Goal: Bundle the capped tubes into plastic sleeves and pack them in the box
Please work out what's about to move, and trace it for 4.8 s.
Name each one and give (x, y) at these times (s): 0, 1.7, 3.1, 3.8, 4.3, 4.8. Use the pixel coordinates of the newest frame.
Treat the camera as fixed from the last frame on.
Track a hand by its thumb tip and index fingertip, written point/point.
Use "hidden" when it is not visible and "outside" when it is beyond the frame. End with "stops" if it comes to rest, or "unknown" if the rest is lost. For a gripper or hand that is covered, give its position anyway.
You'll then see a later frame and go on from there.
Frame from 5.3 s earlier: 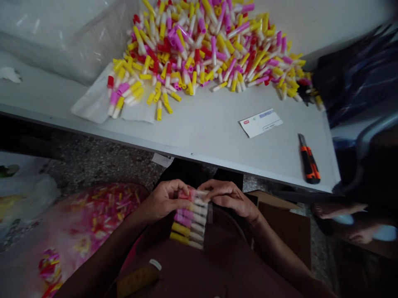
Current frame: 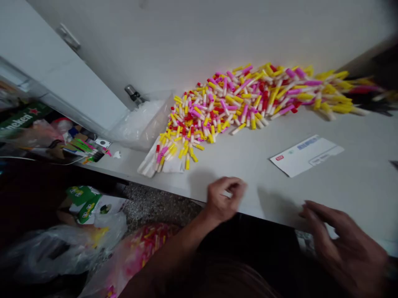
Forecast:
white printed card: (306, 155) (306, 155) (297, 156) (314, 167) (312, 176) (307, 189)
clear plastic sleeve: hidden (228, 182) (242, 182) stops
left hand: (242, 185)/(241, 184) (202, 188)/(198, 193) (244, 182)/(244, 186) stops
right hand: (306, 213)/(304, 201) (292, 191)/(301, 175) (305, 152)/(335, 138) (364, 160)/(361, 156) (376, 189)/(392, 185) (366, 204)/(384, 200)

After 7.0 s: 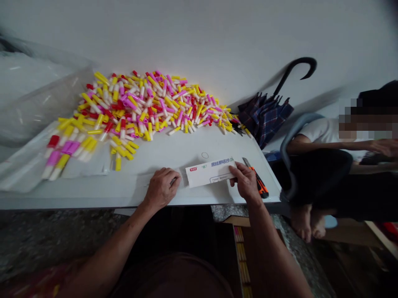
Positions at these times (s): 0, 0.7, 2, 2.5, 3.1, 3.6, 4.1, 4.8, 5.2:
white printed card: (211, 172) (212, 177) (223, 170) (218, 180) (216, 180) (210, 178) (184, 179) stops
white tube with yellow cap: hidden hidden hidden hidden hidden hidden (128, 154) (130, 154) (178, 156)
left hand: (179, 177)/(179, 181) (181, 179)/(181, 182) (181, 179)/(182, 181) (180, 180)/(182, 182) (181, 180)/(182, 183) (182, 180)/(183, 184) (182, 178)/(181, 182) (181, 176)/(186, 165) (180, 178)/(181, 182)
right hand: (231, 166)/(227, 165) (232, 173)/(227, 170) (244, 175)/(240, 173) (239, 183)/(235, 181) (238, 181)/(233, 179) (231, 177)/(227, 177) (199, 177)/(200, 175) (133, 158)/(139, 158) (187, 155)/(190, 158)

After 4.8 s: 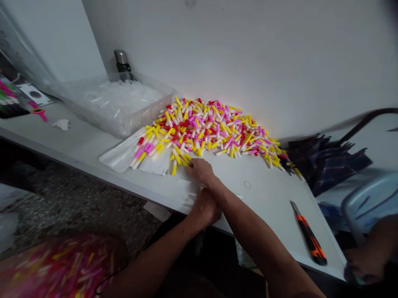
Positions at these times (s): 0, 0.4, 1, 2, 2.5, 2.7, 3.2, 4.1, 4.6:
white printed card: (224, 202) (224, 202) (228, 203) (224, 199) (226, 199) (225, 197) (223, 202) (216, 193) (201, 195)
clear plastic sleeve: (212, 198) (211, 197) (217, 199) (215, 197) (215, 197) (213, 196) (208, 196) (207, 194) (202, 194)
white tube with yellow cap: (187, 164) (229, 179) (261, 199) hidden hidden hidden hidden hidden hidden
left hand: (225, 199)/(232, 189) (223, 200)/(223, 205) (226, 200)/(224, 204) (224, 198)/(223, 202) (225, 198)/(223, 203) (224, 198)/(224, 202) (221, 200)/(219, 203) (221, 193)/(220, 198) (217, 192)/(216, 196)
right hand: (186, 168)/(189, 169) (237, 180)/(236, 184) (260, 195)/(262, 189) (236, 207)/(229, 208) (231, 208)/(226, 193) (226, 210)/(221, 190) (235, 189)/(235, 179) (232, 198)/(233, 202) (226, 195)/(227, 200)

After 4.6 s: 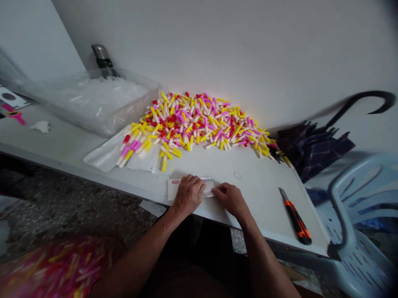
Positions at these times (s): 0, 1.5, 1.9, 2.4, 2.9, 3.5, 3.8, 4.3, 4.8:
white tube with yellow cap: hidden (223, 172) (211, 185) (204, 187) (201, 190) (185, 183) (176, 179) stops
white tube with yellow cap: (164, 164) (164, 164) (164, 164) (164, 164) (164, 164) (164, 164) (164, 164) (168, 164) (211, 165)
left hand: (205, 184)/(205, 188) (202, 183)/(201, 188) (203, 184)/(203, 187) (202, 184)/(202, 188) (202, 184)/(202, 188) (201, 183)/(201, 187) (199, 184)/(200, 189) (199, 191)/(203, 190) (199, 187)/(201, 191)
right hand: (215, 187)/(217, 191) (224, 176)/(224, 180) (216, 190)/(215, 192) (209, 188)/(211, 189) (205, 197)/(206, 184) (198, 197)/(200, 179) (199, 199)/(201, 177) (169, 163)/(176, 161) (208, 165)/(210, 155)

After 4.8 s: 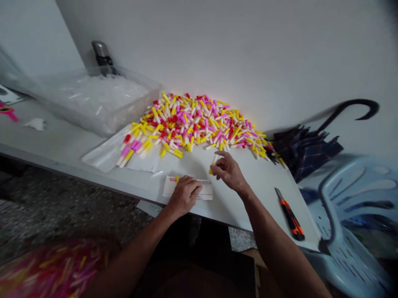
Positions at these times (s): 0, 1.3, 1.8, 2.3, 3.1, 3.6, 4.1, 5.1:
white tube with yellow cap: (213, 166) (205, 190) (204, 191) (201, 191) hidden hidden hidden hidden
white tube with yellow cap: (176, 152) (176, 152) (176, 152) (176, 152) (176, 152) (179, 154) (222, 173) (213, 191)
right hand: (210, 165)/(212, 156) (208, 194)/(207, 192) (207, 195)/(206, 196) (212, 201)/(206, 192) (207, 200)/(199, 188) (178, 158)/(179, 157) (230, 177)/(228, 179) (219, 198)/(212, 192)

